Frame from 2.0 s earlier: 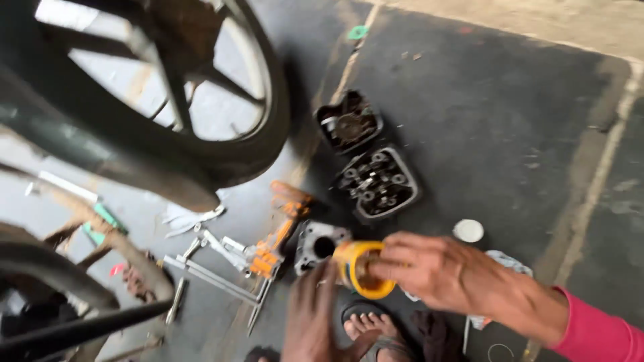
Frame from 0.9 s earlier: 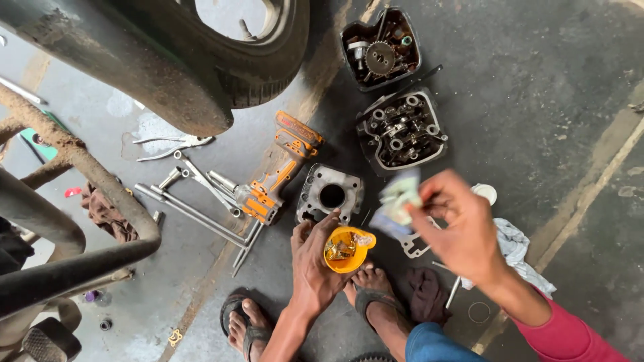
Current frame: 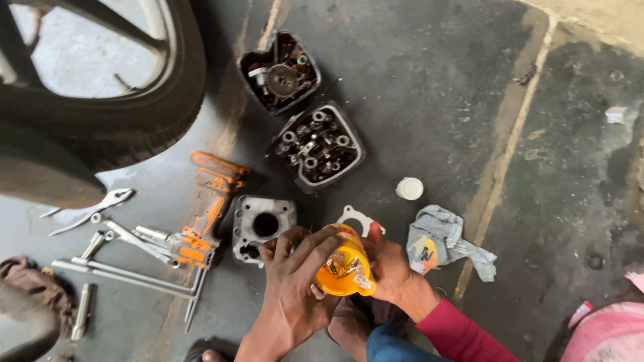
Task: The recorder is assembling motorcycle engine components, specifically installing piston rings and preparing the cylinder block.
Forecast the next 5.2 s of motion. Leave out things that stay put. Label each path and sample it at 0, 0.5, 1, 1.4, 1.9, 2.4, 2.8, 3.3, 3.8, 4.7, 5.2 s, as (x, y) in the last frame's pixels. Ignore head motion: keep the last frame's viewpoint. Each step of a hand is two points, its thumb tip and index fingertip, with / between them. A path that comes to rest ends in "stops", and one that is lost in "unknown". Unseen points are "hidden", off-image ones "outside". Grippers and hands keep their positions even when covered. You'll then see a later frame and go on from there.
orange plastic container: (342, 262) (449, 131) (447, 107) (506, 102) (359, 256) (373, 199) (382, 72) (347, 77) stops
small clear zip bag with green paper: hidden hidden hidden (496, 146) (455, 170) (412, 193) (423, 70) (367, 165) outside outside outside
crumpled gold foil wrapper: (341, 264) (387, 204) (429, 150) (459, 110) stops
small plastic-wrapped piston pin: (361, 279) (405, 207) (444, 142) stops
left hand: (338, 289)/(340, 236) (340, 270)/(315, 221) (292, 272)/(276, 238) (297, 272)/(281, 244) (362, 280)/(343, 222) (367, 251)/(342, 199) (332, 294)/(319, 258) (314, 331)/(286, 294) outside outside outside
right hand: (372, 228)/(335, 233) (456, 139)/(464, 120) (434, 111)/(467, 89) (527, 107)/(499, 108) (377, 229)/(351, 228) (393, 194)/(394, 175) (404, 72)/(413, 63) (368, 177)/(346, 107) outside outside outside

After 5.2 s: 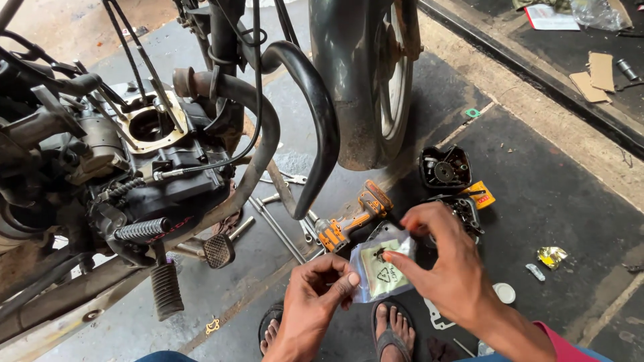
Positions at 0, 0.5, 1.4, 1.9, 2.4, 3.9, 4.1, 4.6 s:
small clear zip bag with green paper: (382, 268) (358, 247) (371, 269) (372, 268) (382, 263) (375, 262) (375, 261) (364, 264)
left hand: (358, 277)/(354, 283) (364, 285)/(359, 278) (366, 282)/(364, 275) (366, 293)/(365, 284) (369, 293)/(368, 272) (352, 273)/(350, 261) (358, 275)/(352, 265) (353, 270)/(356, 254)
right hand: (389, 253)/(401, 232) (372, 274)/(365, 267) (377, 277)/(378, 273) (375, 287)/(384, 285) (379, 294)/(387, 284) (388, 260)/(388, 261) stops

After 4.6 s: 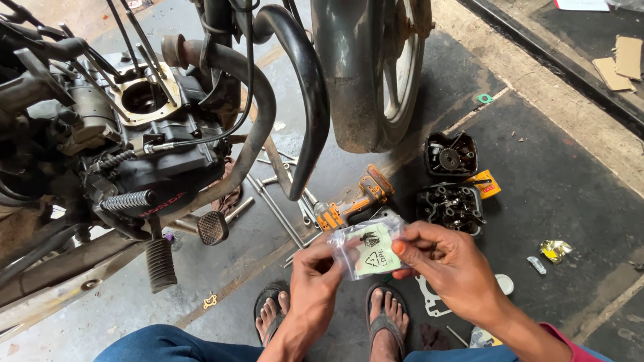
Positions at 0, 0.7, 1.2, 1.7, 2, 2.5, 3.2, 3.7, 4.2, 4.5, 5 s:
small clear zip bag with green paper: (369, 249) (365, 253) (368, 252) (366, 248) (363, 249) (392, 248) (389, 247) (396, 240) (394, 245) (401, 235) (420, 309)
left hand: (357, 255)/(361, 240) (356, 255)/(359, 240) (362, 256)/(364, 247) (360, 266)/(362, 255) (362, 264)/(365, 256) (371, 260)/(383, 251) (364, 254)/(365, 243) (370, 255)/(373, 247) (382, 270)/(383, 266) (356, 254)/(356, 241) (310, 242)/(310, 240)
right hand: (398, 248)/(390, 247) (397, 253)/(395, 255) (398, 255)/(397, 256) (391, 268)/(404, 276) (393, 264)/(399, 267) (398, 248)/(397, 246) (397, 247)/(395, 242) (402, 239)/(400, 231) (402, 243)/(401, 237) (411, 237)/(411, 232) (415, 288)/(407, 281)

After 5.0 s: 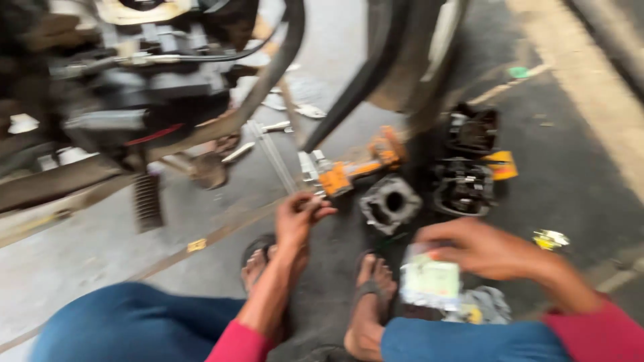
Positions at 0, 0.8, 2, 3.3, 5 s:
left hand: (319, 200)/(318, 197) (418, 322)/(415, 314) (295, 239)/(287, 241) (171, 242)/(170, 242) unknown
right hand: (429, 260)/(420, 251) (390, 199)/(391, 203) (246, 195)/(232, 188) (212, 155)/(211, 148) (486, 253)/(489, 252)

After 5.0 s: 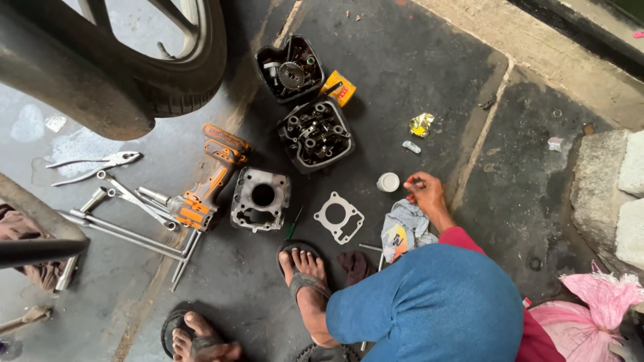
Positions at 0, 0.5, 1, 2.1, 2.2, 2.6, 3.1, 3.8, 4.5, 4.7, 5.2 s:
silver piston: (388, 182) (388, 182) (390, 168) outside outside outside outside outside outside outside outside
right hand: (406, 184)/(408, 182) (401, 180)/(402, 177) (380, 178)/(391, 161) (198, 296)/(189, 264) (207, 301)/(194, 264) (200, 302)/(181, 256) (182, 291)/(182, 268) (186, 293)/(182, 272) (181, 294)/(175, 275) (184, 290)/(176, 273) (193, 306)/(179, 292)

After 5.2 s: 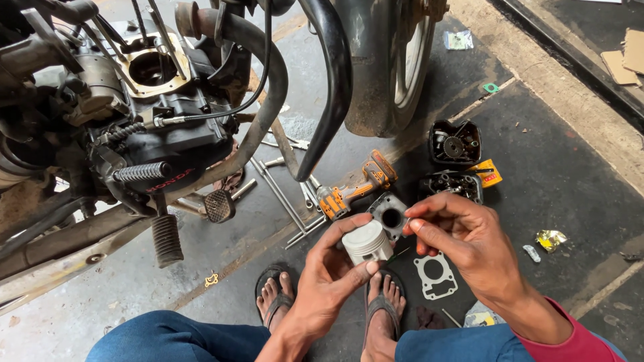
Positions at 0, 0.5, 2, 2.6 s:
small wire circlip: (404, 222) (379, 242) (382, 233) hidden
left hand: (377, 265)/(369, 218) (376, 260)/(355, 221) (380, 252)/(362, 208) (377, 253)/(358, 209)
right hand: (417, 228)/(410, 217) (392, 250)/(387, 241) (383, 241)/(386, 231) (384, 245)/(384, 243)

